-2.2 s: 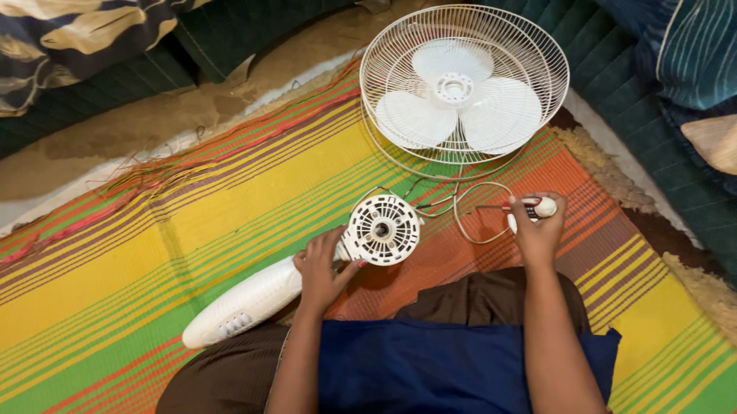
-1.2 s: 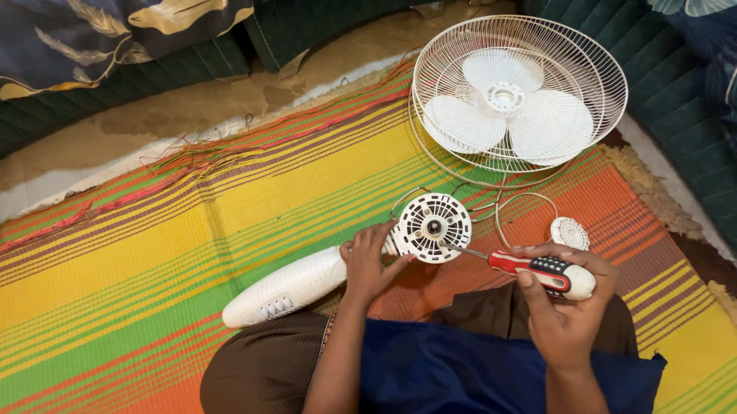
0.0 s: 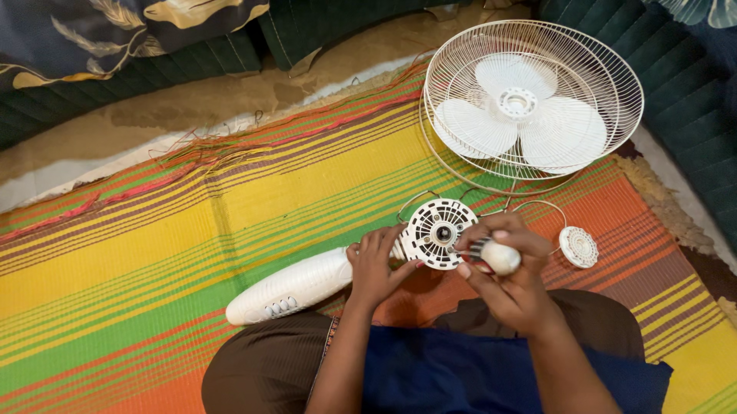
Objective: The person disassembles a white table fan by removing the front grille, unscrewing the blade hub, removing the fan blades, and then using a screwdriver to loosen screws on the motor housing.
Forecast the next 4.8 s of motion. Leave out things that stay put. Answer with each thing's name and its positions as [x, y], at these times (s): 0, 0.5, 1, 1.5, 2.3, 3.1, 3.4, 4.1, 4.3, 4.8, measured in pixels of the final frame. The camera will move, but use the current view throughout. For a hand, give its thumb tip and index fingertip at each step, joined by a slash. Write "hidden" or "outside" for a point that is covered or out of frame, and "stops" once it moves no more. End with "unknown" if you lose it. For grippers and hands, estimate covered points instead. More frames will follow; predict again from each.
screwdriver with red, black and white handle: [486, 253] [492, 256] [502, 256] [523, 271] [517, 249] [506, 240] [511, 236] [472, 230] [469, 231] [479, 249]
right hand: [463, 268]/[499, 240] [512, 294]/[488, 237] [547, 273]/[500, 238] [586, 291]/[525, 243] [572, 266]/[529, 233] [542, 253]/[522, 223] [561, 230]/[530, 218] [497, 227]/[475, 205] [498, 223]/[470, 210] [455, 267]/[485, 230]

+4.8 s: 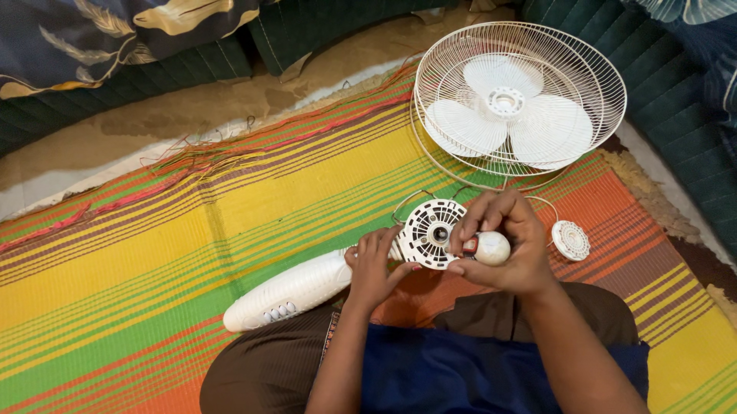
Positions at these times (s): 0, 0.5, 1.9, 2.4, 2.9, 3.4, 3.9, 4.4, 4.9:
screwdriver with red, black and white handle: [479, 246] [484, 235] [485, 228] [499, 226] [497, 226] [505, 228] [501, 215] [521, 218] [506, 211]
right hand: [456, 264]/[485, 227] [504, 234]/[479, 199] [486, 238]/[494, 208] [519, 216]/[519, 189] [505, 229]/[512, 209] [535, 230]/[524, 192] [539, 214]/[515, 194] [520, 207]/[541, 188] [560, 205]/[516, 178]

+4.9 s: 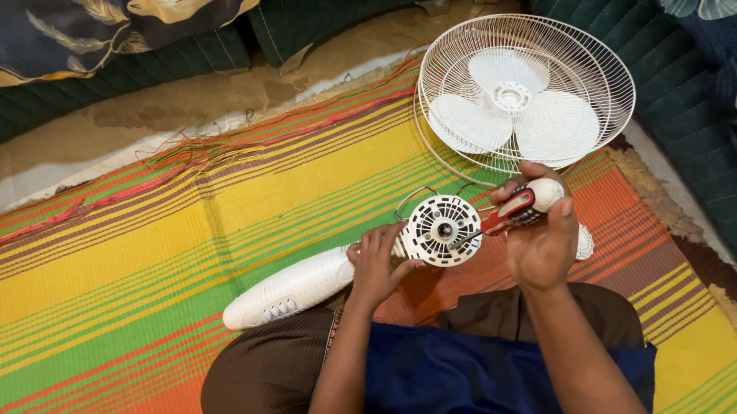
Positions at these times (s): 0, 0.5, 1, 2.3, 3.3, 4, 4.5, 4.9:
screwdriver with red, black and white handle: [515, 210] [506, 227] [501, 219] [494, 222] [523, 228] [584, 222] [604, 224] [592, 236]
right hand: [571, 206]/[525, 177] [506, 240]/[512, 204] [551, 207]/[493, 191] [496, 227]/[502, 195] [502, 210]/[535, 193] [612, 196]/[630, 190] [656, 197]/[662, 207] [650, 217]/[646, 224]

